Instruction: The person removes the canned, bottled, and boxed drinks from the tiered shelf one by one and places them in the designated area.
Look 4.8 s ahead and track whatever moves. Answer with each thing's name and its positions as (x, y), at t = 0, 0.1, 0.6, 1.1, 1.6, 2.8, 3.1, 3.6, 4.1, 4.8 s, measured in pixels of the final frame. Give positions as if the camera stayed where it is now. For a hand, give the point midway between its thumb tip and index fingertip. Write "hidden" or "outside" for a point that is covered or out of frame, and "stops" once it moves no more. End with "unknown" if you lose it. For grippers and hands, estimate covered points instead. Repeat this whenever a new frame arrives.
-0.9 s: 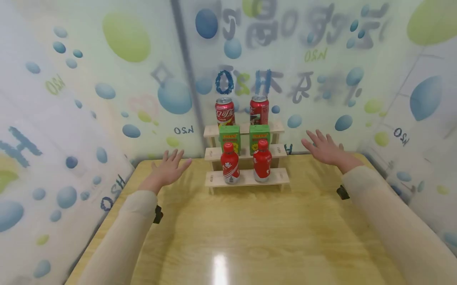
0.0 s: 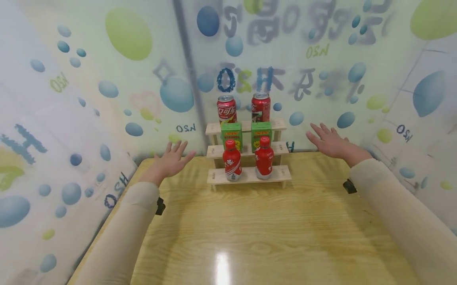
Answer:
red cola can: (261, 108) (261, 108) (261, 108) (261, 108) (261, 109) (291, 105) (304, 111) (306, 138) (302, 149) (300, 149)

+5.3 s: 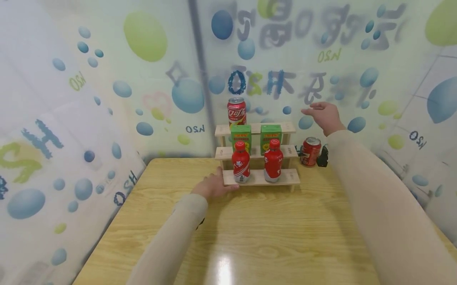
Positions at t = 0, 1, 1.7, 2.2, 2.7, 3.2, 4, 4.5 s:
red cola can with yellow print: (236, 112) (236, 112) (236, 112) (236, 112) (239, 112) (245, 106) (293, 100) (336, 116)
right hand: (302, 107) (247, 90) (230, 100) (231, 103) (232, 102) (242, 89) (294, 79) (338, 97)

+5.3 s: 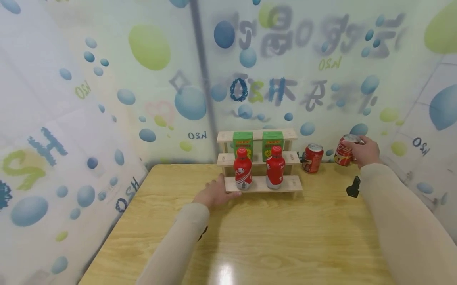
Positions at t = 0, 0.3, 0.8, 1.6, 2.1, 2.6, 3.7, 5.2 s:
green drink carton: (273, 142) (273, 142) (273, 142) (273, 142) (273, 142) (273, 142) (272, 143) (306, 147)
right hand: (349, 136) (349, 143) (348, 147) (350, 142) (333, 119) (283, 123) (274, 134) (308, 134)

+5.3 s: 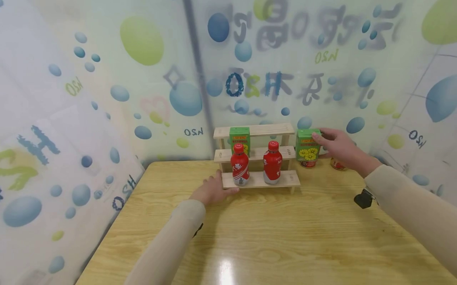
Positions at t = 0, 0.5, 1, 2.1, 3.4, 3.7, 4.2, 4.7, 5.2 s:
green drink carton: (308, 145) (321, 156) (317, 168) (313, 172) (314, 177) stops
right hand: (310, 131) (324, 144) (322, 155) (319, 160) (308, 135) (291, 123) (261, 122) (245, 123) (240, 126)

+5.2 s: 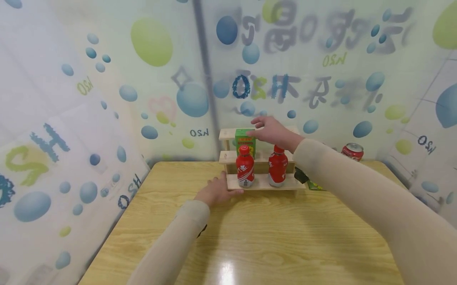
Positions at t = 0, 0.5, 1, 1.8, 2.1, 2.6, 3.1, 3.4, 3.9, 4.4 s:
green drink carton: (246, 141) (246, 141) (247, 140) (316, 131) (350, 144) (361, 167) (358, 178) stops
right hand: (245, 128) (244, 130) (246, 132) (317, 113) (351, 126) (365, 155) (362, 165) (363, 166) (362, 166) (359, 165)

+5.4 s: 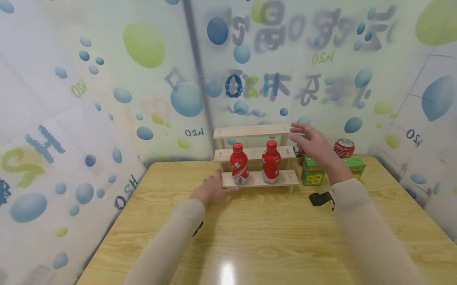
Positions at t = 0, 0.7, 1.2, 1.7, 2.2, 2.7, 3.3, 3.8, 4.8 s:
red bottle with red cap: (271, 162) (271, 165) (279, 169) (312, 178) (325, 191) stops
right hand: (287, 129) (266, 151) (274, 154) (309, 162) (321, 176) (321, 176) (272, 156) (236, 153) (232, 151)

